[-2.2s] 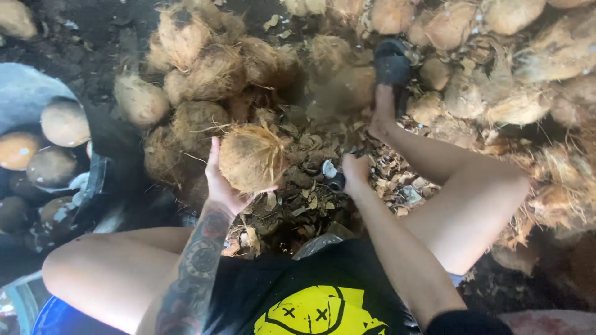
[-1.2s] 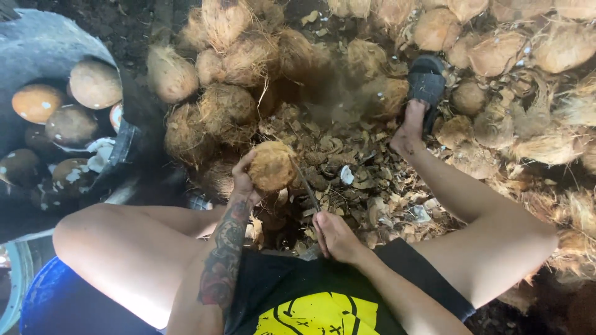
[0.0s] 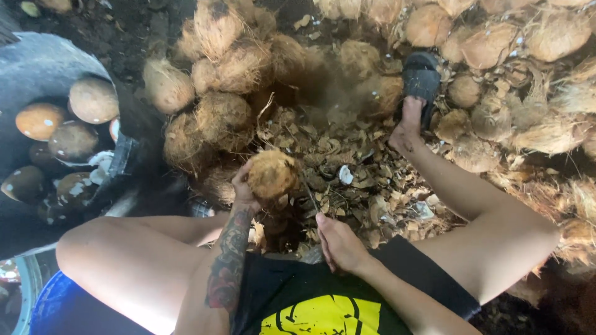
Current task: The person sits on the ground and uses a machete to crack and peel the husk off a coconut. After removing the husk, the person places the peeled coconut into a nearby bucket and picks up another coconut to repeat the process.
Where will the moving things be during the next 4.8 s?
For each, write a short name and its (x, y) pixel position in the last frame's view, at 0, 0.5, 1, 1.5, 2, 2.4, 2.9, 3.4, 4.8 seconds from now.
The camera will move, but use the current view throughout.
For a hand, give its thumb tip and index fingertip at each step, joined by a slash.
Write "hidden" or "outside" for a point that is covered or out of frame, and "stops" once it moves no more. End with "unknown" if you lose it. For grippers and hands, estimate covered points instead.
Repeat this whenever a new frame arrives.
brown fibrous coconut: (272, 175) (269, 182) (272, 176) (267, 173) (270, 173) (278, 177) (282, 182) (280, 176) (280, 176)
machete with dark handle: (310, 194) (311, 203) (317, 205) (301, 198) (305, 192) (384, 201) (331, 200) (341, 191) (324, 200)
left hand: (251, 161)/(267, 158) (250, 164)/(265, 160) (248, 161)/(268, 158) (249, 161)/(267, 161) (252, 160)/(270, 159) (260, 163)/(275, 160) (268, 167)/(281, 164) (259, 156)/(281, 155) (268, 157)/(278, 157)
right hand: (323, 217)/(325, 252) (319, 220)/(322, 250) (319, 212)/(326, 249) (308, 225)/(312, 239) (322, 237)/(320, 246) (357, 268)/(344, 262) (337, 266)/(328, 267) (340, 205)/(338, 238) (339, 215)/(324, 254)

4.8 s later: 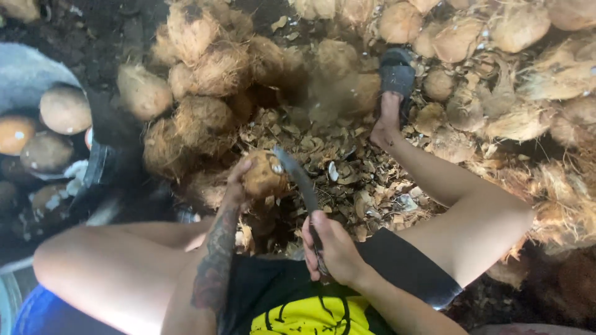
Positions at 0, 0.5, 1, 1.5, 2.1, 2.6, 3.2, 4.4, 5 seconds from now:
machete with dark handle: (305, 194) (299, 188) (313, 196) (290, 191) (295, 189) (361, 223) (401, 218) (316, 183) (296, 192)
left hand: (249, 155)/(261, 155) (253, 162)/(263, 158) (227, 156)/(251, 146) (237, 150)/(259, 150) (239, 154)/(258, 152) (249, 156)/(267, 157) (243, 157)/(261, 158) (259, 159)/(261, 152) (256, 162)/(266, 155)
right hand: (321, 207)/(309, 247) (309, 214)/(308, 233) (303, 206)/(316, 221) (308, 212)/(296, 228) (309, 225)/(314, 239) (341, 302)/(320, 275) (343, 275)/(322, 246) (319, 172)/(308, 182) (305, 242)/(315, 256)

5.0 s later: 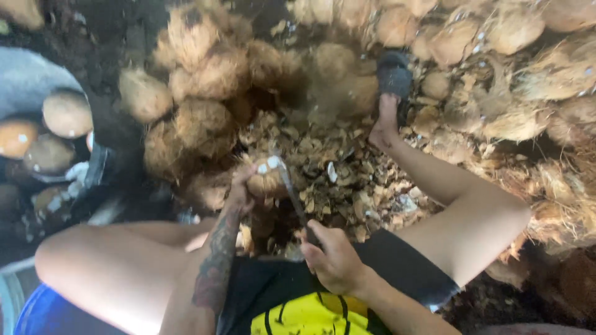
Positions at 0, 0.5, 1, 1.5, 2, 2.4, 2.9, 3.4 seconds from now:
machete with dark handle: (293, 197) (370, 256) (293, 207) (285, 194) (376, 271) (296, 202) (308, 209) (295, 205)
left hand: (255, 170)/(265, 163) (238, 166)/(257, 163) (239, 168)/(259, 157) (243, 158)/(249, 157) (247, 162)/(244, 164) (255, 171)/(256, 158) (232, 156)/(256, 152) (235, 159)/(260, 158)
right hand: (302, 246)/(313, 260) (312, 244)/(320, 252) (307, 255)/(311, 278) (289, 224)/(295, 233) (316, 275)/(323, 260) (293, 243)/(299, 251) (300, 233)/(308, 230) (300, 237)/(303, 240)

